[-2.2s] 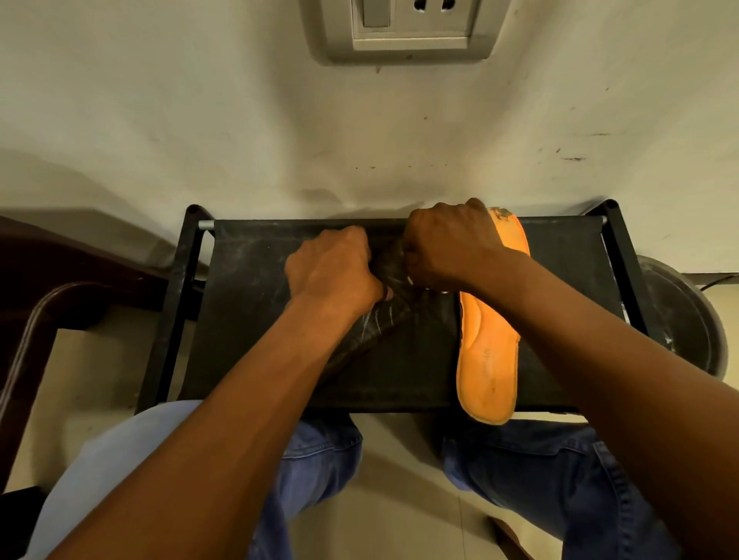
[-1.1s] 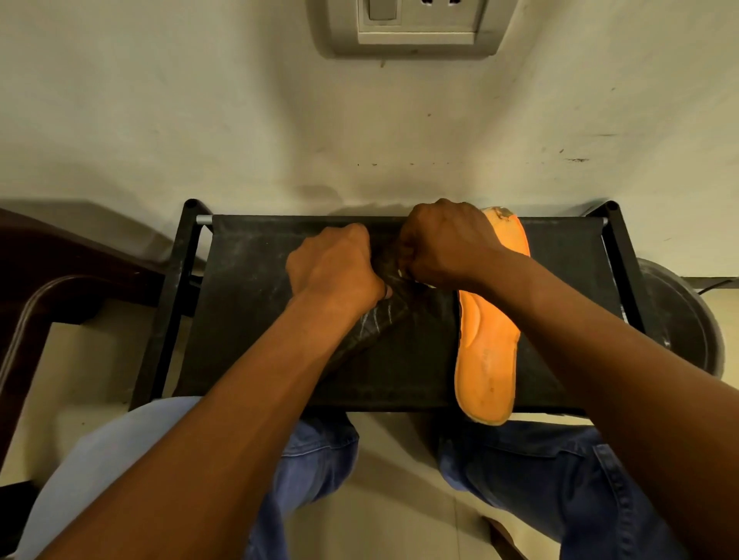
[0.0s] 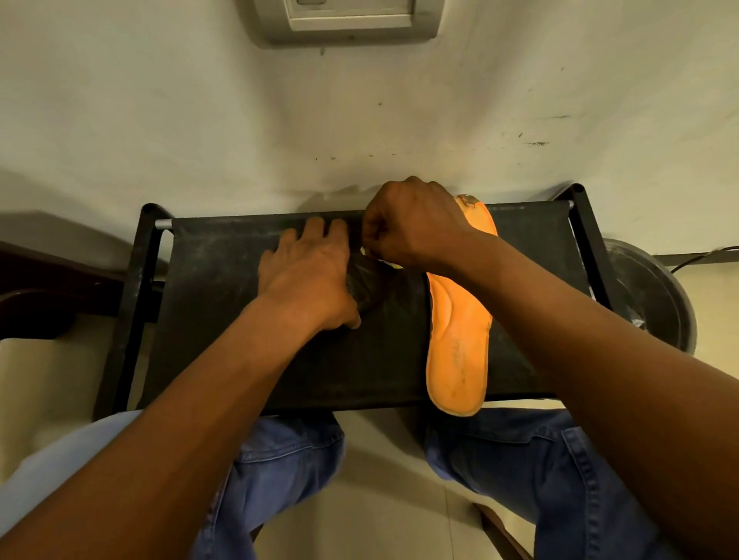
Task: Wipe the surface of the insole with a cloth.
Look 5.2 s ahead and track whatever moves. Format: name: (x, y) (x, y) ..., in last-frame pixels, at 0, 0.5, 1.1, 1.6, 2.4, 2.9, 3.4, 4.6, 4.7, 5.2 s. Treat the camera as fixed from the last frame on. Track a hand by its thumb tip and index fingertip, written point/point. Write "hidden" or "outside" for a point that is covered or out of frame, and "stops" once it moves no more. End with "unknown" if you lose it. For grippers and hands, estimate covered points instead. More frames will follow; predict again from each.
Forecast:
small pale yellow cloth: (387, 263) (379, 273) (383, 281) (392, 287) (356, 251) (357, 252) hidden (397, 296) stops
right hand: (373, 239)/(367, 239) (360, 249)/(356, 250) (356, 253)/(356, 252) (357, 251)/(376, 252) (360, 231)/(359, 236) (362, 231)/(361, 235) (356, 233)/(356, 238) (362, 270)/(375, 258) (362, 269)/(376, 260) (356, 244)/(371, 248)

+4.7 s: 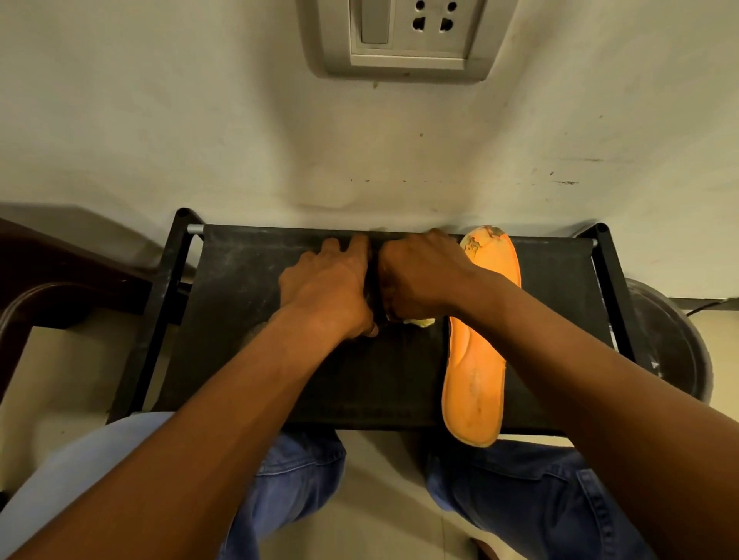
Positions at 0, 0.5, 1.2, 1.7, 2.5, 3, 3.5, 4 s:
dark worn insole: (376, 309) (377, 311) (386, 293) (354, 325) (360, 336) (376, 315) (374, 304) (363, 310)
small pale yellow cloth: (421, 322) (424, 323) (428, 325) (443, 294) (370, 295) (366, 262) (389, 254) (378, 297)
left hand: (375, 339)/(362, 249) (375, 337)/(362, 244) (374, 339)/(348, 249) (365, 285)/(364, 277) (331, 250)/(372, 277) (323, 241)/(379, 258) (336, 247)/(370, 258) (336, 282)/(325, 225)
right hand: (385, 289)/(402, 283) (382, 265)/(398, 271) (418, 293)/(423, 301) (432, 270)/(437, 267) (350, 271)/(352, 271) (368, 258)/(368, 259) (389, 248)/(391, 253) (373, 294)/(376, 293)

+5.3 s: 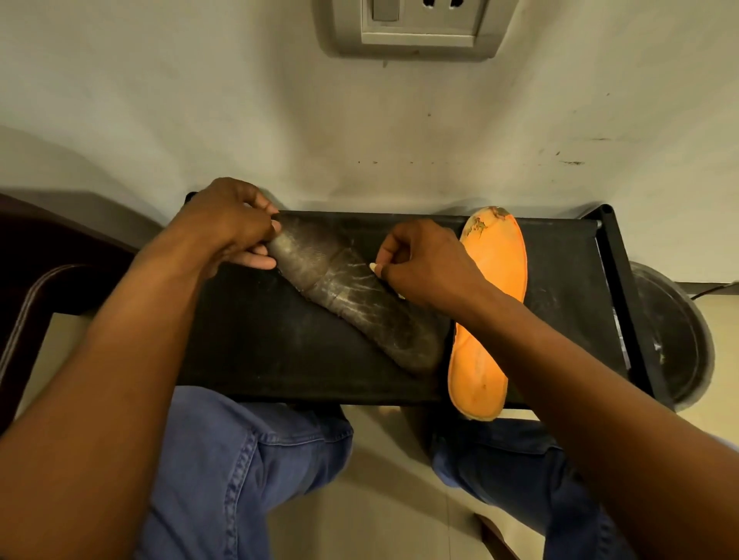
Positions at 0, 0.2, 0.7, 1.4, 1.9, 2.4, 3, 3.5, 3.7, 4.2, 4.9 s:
dark worn insole: (349, 289) (348, 287) (350, 274) (350, 306) (351, 306) (352, 306) (362, 304) (353, 302) (352, 301) (359, 299) (361, 299)
small pale yellow cloth: (375, 268) (403, 237) (398, 248) (384, 274) (375, 278) (379, 272) (377, 272) (375, 272) (374, 272) (390, 284) (372, 283)
left hand: (277, 230)/(280, 223) (269, 250)/(269, 246) (269, 265)/(265, 261) (365, 282)/(328, 256) (361, 284)/(328, 255) (361, 282)/(331, 254) (357, 325)/(353, 264) (349, 328)/(347, 259) (348, 329)/(346, 260) (347, 330)/(351, 261) (348, 331)/(355, 262)
right hand: (378, 262)/(382, 265) (393, 231)/(397, 231) (383, 245)/(384, 243) (372, 267)/(369, 266) (365, 271)/(363, 272) (375, 264)/(374, 262) (376, 270)/(371, 264) (370, 266)/(366, 266) (366, 268)/(365, 268) (387, 263)/(388, 261) (378, 271)/(379, 269)

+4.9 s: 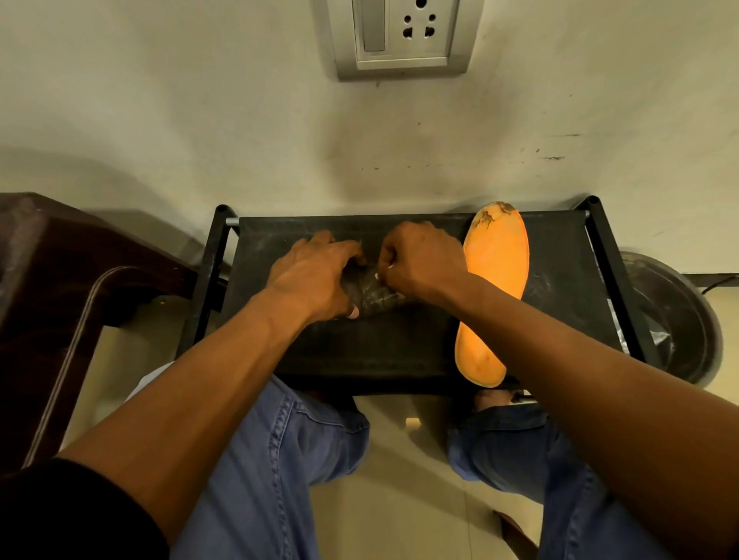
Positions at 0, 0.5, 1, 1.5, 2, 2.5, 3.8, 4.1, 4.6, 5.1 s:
small pale yellow cloth: (379, 276) (385, 260) (381, 267) (380, 268) (418, 288) (417, 282) (398, 255) (387, 258) (412, 292) (419, 301)
right hand: (384, 265)/(384, 263) (381, 255)/(382, 255) (380, 262)/(381, 261) (382, 264)/(381, 263) (399, 263)/(401, 259) (409, 254)/(410, 248) (388, 256)/(386, 258) (384, 252)/(386, 252) (398, 265)/(399, 263) (391, 274)/(398, 268)

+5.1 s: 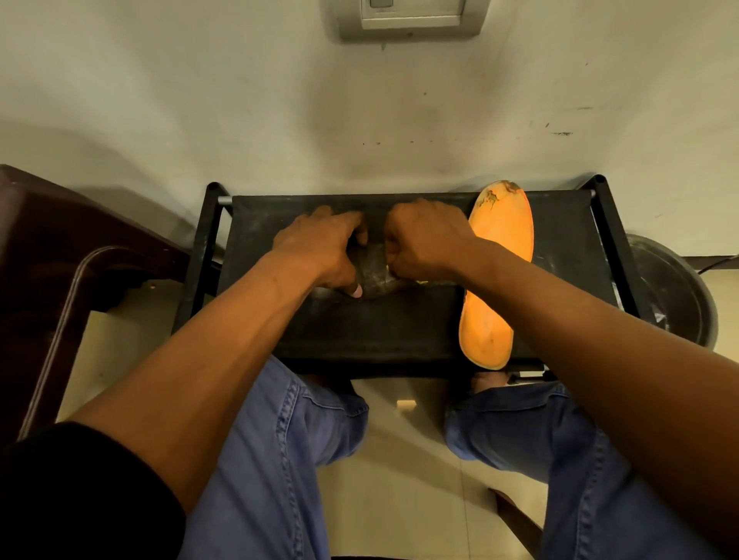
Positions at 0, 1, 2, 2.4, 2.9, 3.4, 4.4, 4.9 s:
dark worn insole: (371, 269) (365, 270) (366, 271) (374, 269) (375, 269) (389, 267) stops
small pale yellow cloth: (420, 282) hidden (410, 298) (426, 281) (439, 274) (445, 274) (468, 284) (466, 280)
left hand: (359, 297)/(361, 239) (360, 297)/(362, 227) (362, 297)/(363, 228) (361, 297)/(362, 242) (361, 294)/(363, 239) (380, 296)/(379, 235) stops
right hand: (391, 254)/(399, 247) (371, 258)/(389, 251) (356, 268)/(369, 253) (400, 255)/(404, 239) (416, 253)/(421, 233) (417, 262)/(426, 240) (441, 288)/(448, 259) (438, 277)/(450, 252)

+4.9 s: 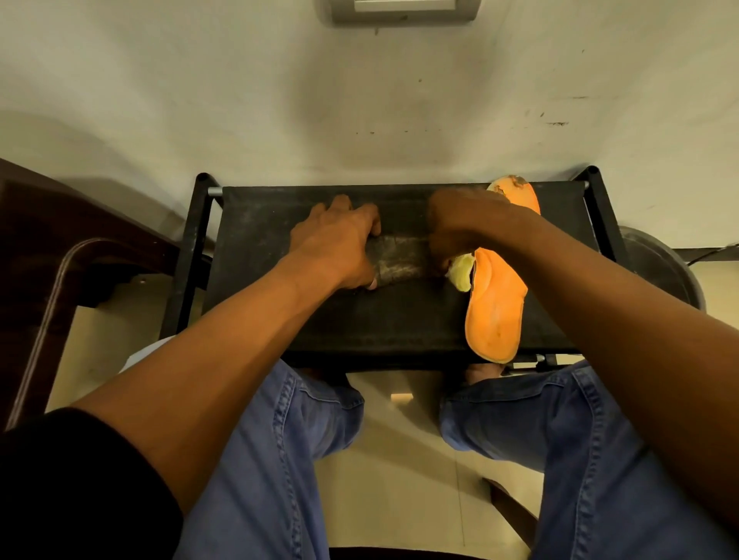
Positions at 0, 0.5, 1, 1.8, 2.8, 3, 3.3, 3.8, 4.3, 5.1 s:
small pale yellow cloth: (461, 271) (486, 251) (477, 252) (463, 273) (467, 271) (434, 279) (476, 272) (492, 272) (503, 275) (486, 274)
right hand: (433, 269)/(445, 244) (468, 238)/(472, 233) (472, 238)/(467, 240) (449, 241)/(447, 246) (459, 232)/(462, 228) (418, 250)/(417, 248) (462, 235)/(468, 223) (471, 247)/(484, 228) (489, 254)/(505, 234) (474, 242)/(486, 226)

